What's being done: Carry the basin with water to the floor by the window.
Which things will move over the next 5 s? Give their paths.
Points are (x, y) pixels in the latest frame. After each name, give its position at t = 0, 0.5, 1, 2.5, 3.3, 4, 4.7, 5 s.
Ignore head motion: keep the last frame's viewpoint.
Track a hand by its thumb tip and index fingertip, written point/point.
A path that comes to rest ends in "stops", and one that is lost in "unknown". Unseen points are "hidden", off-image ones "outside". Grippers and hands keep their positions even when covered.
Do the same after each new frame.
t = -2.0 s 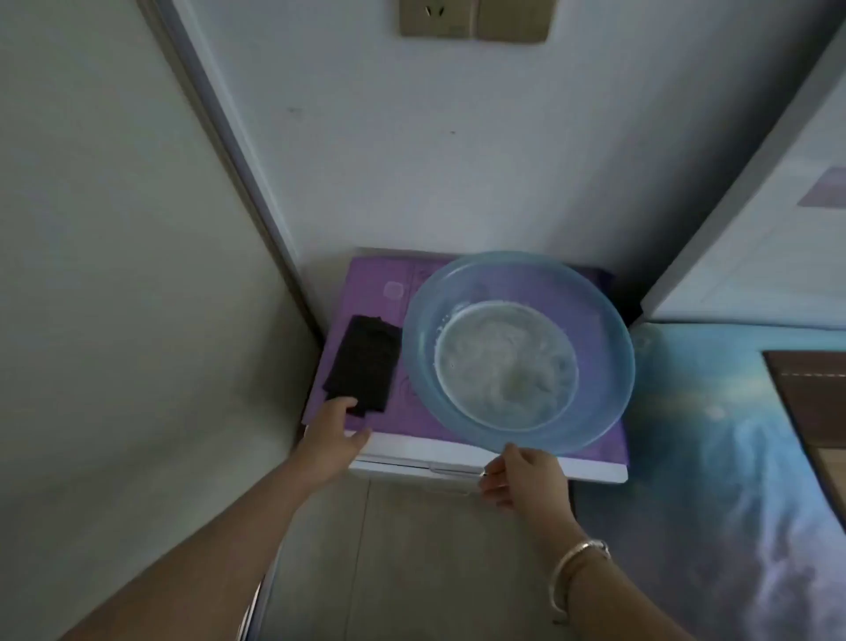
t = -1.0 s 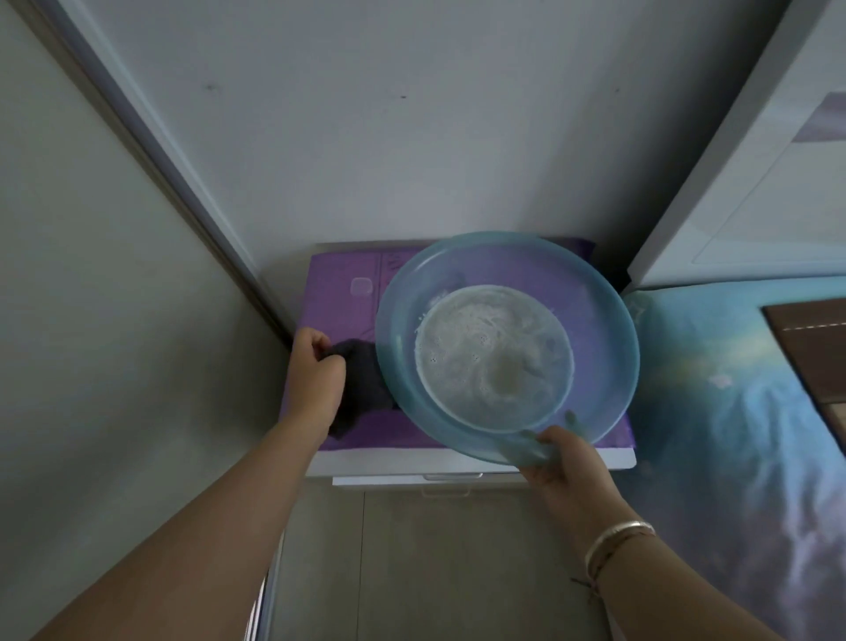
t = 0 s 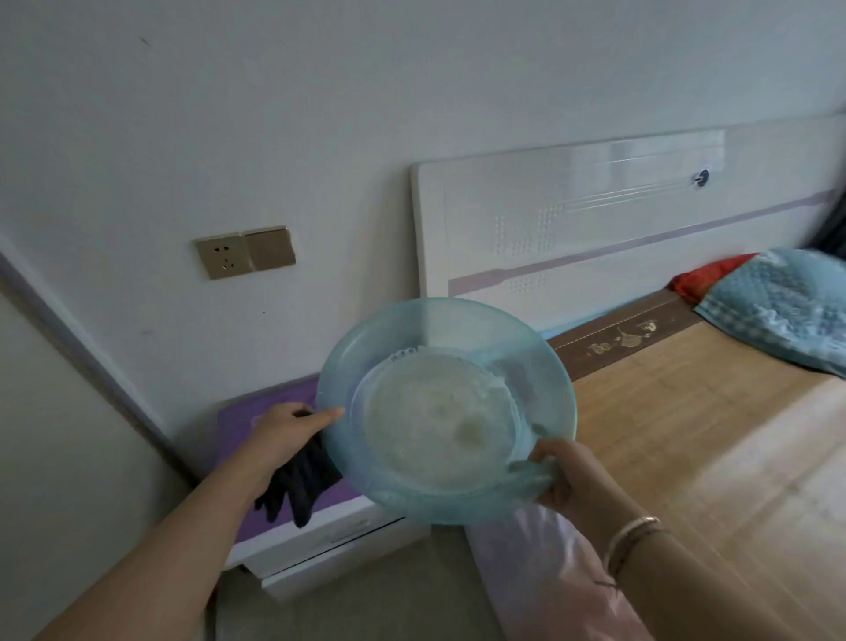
translucent blue plastic basin: (446, 411) outside hidden hidden hidden hidden hidden hidden
dark gray rag: (299, 476) (578, 565) outside hidden hidden hidden hidden hidden
left hand: (343, 408)/(325, 430) (627, 472)/(618, 458) outside unknown
right hand: (533, 462)/(528, 442) outside unknown

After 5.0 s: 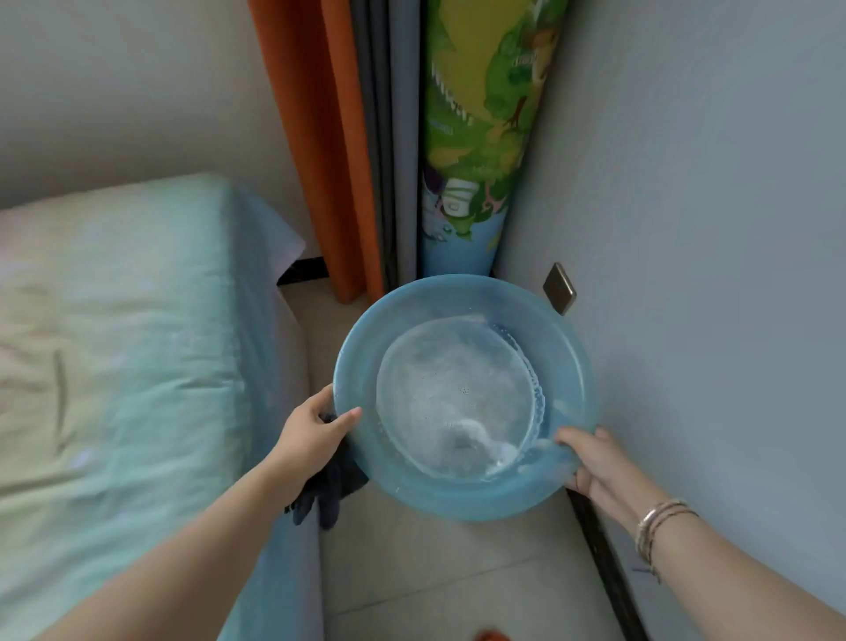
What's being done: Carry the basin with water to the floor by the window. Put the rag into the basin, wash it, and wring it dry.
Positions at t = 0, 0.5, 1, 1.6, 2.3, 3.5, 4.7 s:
translucent blue plastic basin: (463, 398) (472, 375) stops
dark gray rag: (328, 485) (368, 428) (374, 424) (371, 424) (446, 359) (448, 352) (461, 370)
left hand: (360, 409)/(367, 384) (391, 373)/(390, 352) (395, 371)/(390, 351) (385, 382)/(377, 359) (460, 345)/(441, 330) (446, 329)/(440, 342) (437, 346)/(427, 346)
right hand: (550, 439)/(543, 423) (536, 413)/(530, 400) (530, 411)/(525, 398) (526, 410)/(517, 405) (465, 348)/(461, 341) (464, 351)/(471, 346) (506, 382)/(505, 356)

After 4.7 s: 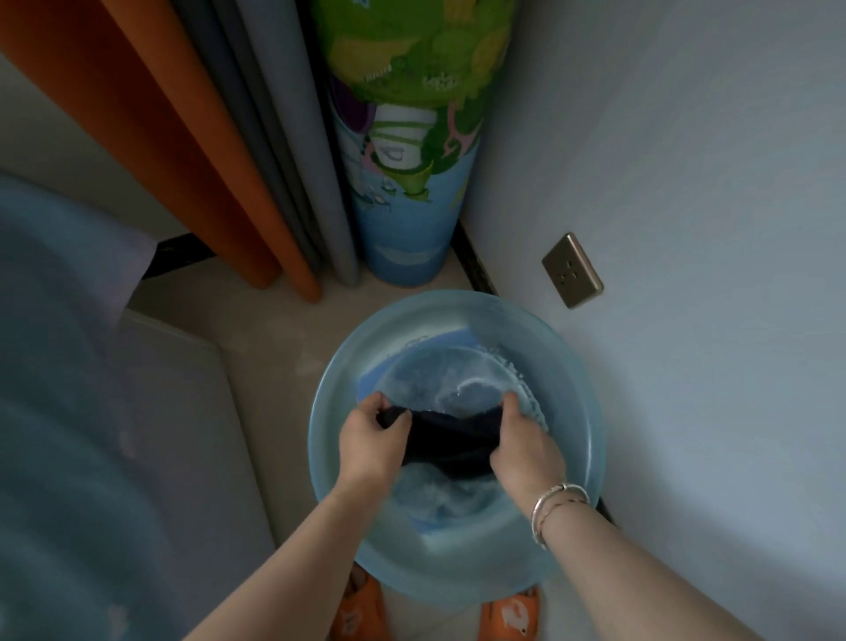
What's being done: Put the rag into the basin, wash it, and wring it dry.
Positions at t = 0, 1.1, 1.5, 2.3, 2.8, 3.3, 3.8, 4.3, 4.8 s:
dark gray rag: (447, 440) (433, 414) (429, 434) (429, 424) (428, 425) (427, 426) (428, 426) (439, 435) (464, 410)
left hand: (404, 412)/(390, 425) (348, 392)/(347, 383) (417, 402)/(397, 409) (400, 407)/(399, 411) (414, 394)/(426, 406) (412, 385)/(418, 389) (428, 384)/(445, 401) (443, 451)/(440, 385) (457, 419)/(458, 401)
right hand: (513, 440)/(505, 394) (538, 436)/(538, 425) (445, 398)/(443, 406) (456, 388)/(466, 385) (425, 376)/(422, 407) (429, 391)/(425, 400) (434, 359)/(442, 375) (443, 411)/(443, 418) (488, 403)/(470, 395)

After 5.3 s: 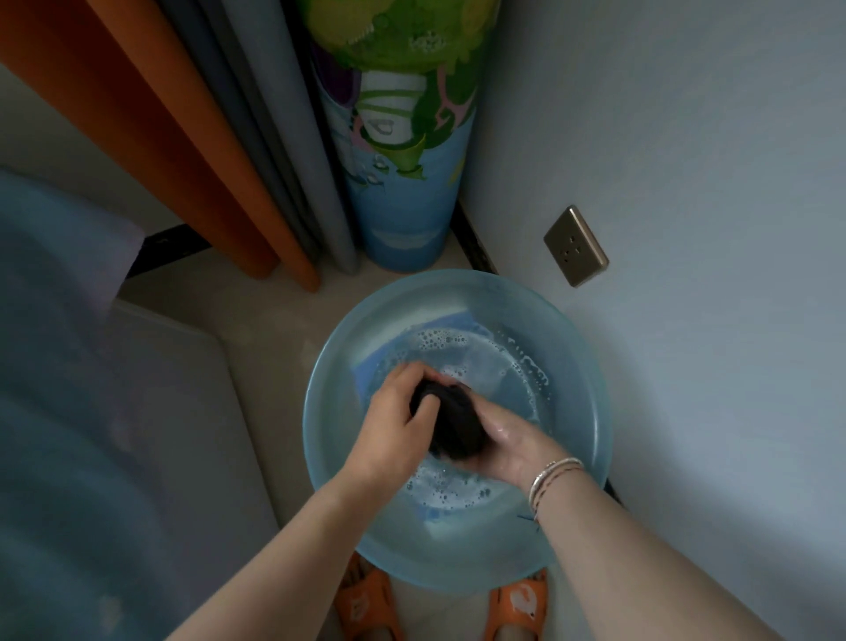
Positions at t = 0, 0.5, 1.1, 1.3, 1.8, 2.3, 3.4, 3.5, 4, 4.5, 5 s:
dark gray rag: (449, 419) (438, 419) (464, 403) (473, 396) (465, 405) (463, 398) (447, 415) (449, 416) (445, 400) (462, 423) (456, 431)
left hand: (432, 399)/(453, 390) (410, 386)/(417, 408) (446, 394)/(445, 370) (460, 410)/(477, 372) (424, 385)/(439, 378) (425, 401)/(458, 340) (433, 423)/(430, 435) (434, 438)/(438, 444) (427, 418)/(439, 415) (446, 409)/(458, 395) (451, 438)/(452, 452)
right hand: (434, 377)/(415, 399) (427, 455)/(439, 440) (480, 385)/(470, 391) (499, 362)/(477, 426) (458, 366)/(430, 392) (448, 443)/(449, 434) (467, 400)/(451, 399) (472, 400)/(456, 396) (479, 416)/(449, 367) (428, 445)/(437, 451) (479, 424)/(470, 424)

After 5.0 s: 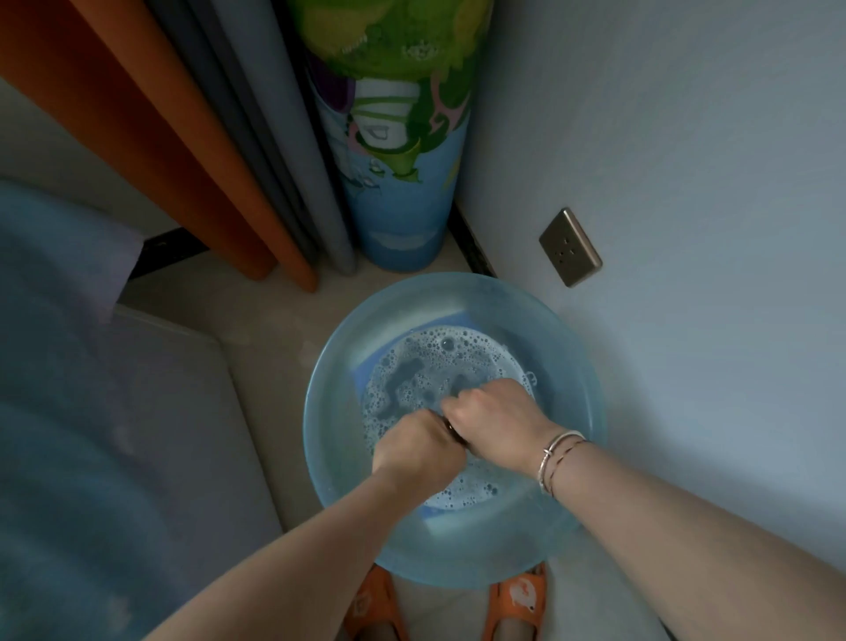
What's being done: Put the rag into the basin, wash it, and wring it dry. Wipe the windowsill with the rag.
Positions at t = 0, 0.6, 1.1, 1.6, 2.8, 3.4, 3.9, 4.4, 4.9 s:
dark gray rag: (453, 431) (457, 416) (444, 395) (434, 368) hidden hidden hidden hidden hidden
left hand: (449, 438)/(450, 452) (488, 448)/(457, 438) (441, 413)/(433, 399) (412, 317)/(408, 315) unknown
right hand: (476, 424)/(467, 424) (475, 410)/(470, 404) (471, 395)/(452, 365) (409, 384)/(438, 344) unknown

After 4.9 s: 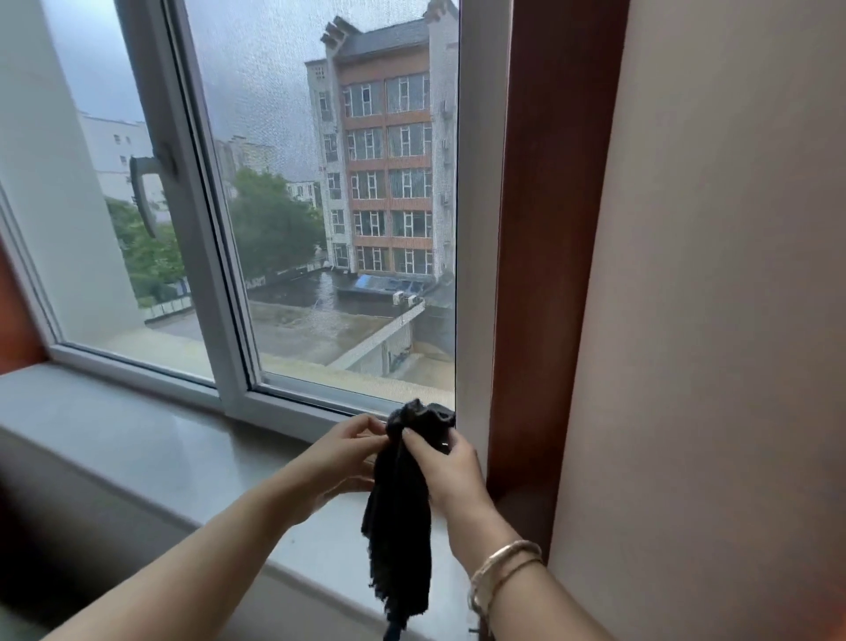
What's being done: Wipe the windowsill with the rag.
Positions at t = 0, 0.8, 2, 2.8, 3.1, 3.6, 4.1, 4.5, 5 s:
dark gray rag: (403, 509) (400, 524) (431, 546) (417, 537) (382, 540) (341, 508) (431, 576) (295, 533) (421, 635)
left hand: (398, 441)/(396, 446) (380, 479)/(375, 475) (348, 497)/(358, 497) (326, 509)/(330, 518) (327, 506)/(329, 517) (309, 480)/(311, 489) (321, 494)/(326, 504) (272, 485)/(278, 492) (342, 579)/(377, 545)
right hand: (402, 432)/(410, 429) (463, 473)/(445, 470) (435, 520)/(452, 506) (408, 512)/(428, 497) (369, 521)/(384, 508) (324, 492)/(350, 484) (433, 551)/(454, 542) (274, 520)/(306, 508) outside/(446, 591)

